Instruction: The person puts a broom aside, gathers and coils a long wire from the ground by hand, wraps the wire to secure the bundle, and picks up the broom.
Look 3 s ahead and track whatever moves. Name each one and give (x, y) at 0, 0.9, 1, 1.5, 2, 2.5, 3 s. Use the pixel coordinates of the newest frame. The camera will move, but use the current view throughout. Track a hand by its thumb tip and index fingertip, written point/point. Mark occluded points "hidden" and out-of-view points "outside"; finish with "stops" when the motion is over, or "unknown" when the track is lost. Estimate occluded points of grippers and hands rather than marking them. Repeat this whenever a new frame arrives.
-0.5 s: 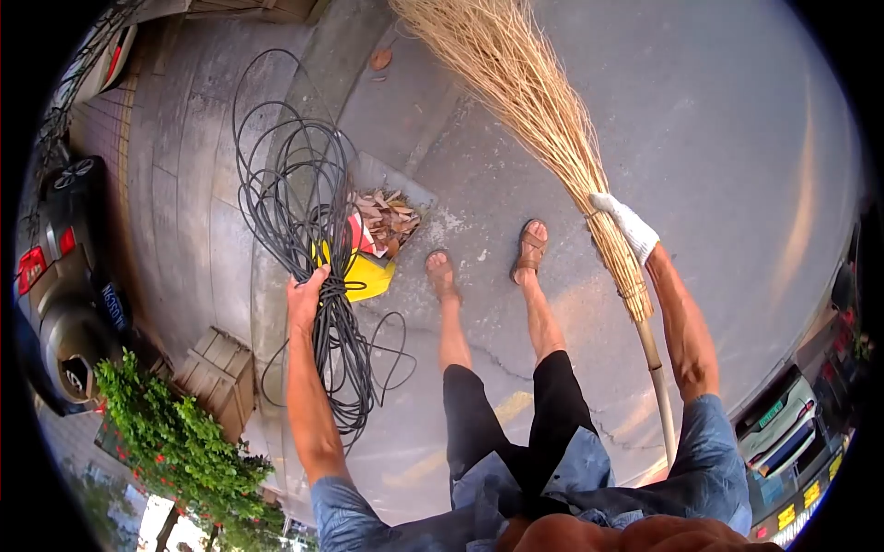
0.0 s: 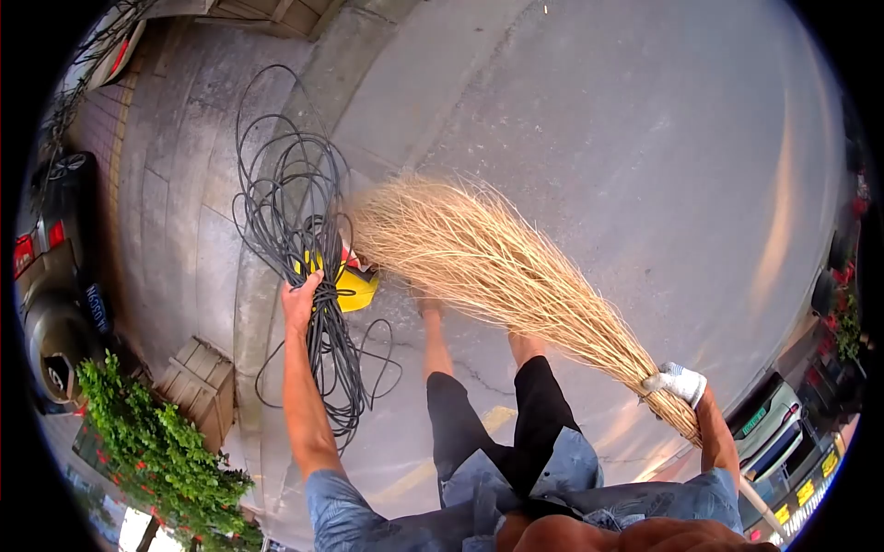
straw broom: (552, 304) (604, 219) (579, 263) (613, 231) (560, 268) (577, 236) (524, 325)
yellow dustpan with leaves: (351, 269) (373, 240) (371, 243) (361, 258) (359, 260) (355, 267) (339, 278)
right hand: (645, 380)/(642, 388) (650, 291)/(642, 309) (651, 348)/(643, 365) (666, 353)/(651, 372) (622, 359)/(618, 372) (636, 336)/(624, 359) (602, 420)/(598, 430)

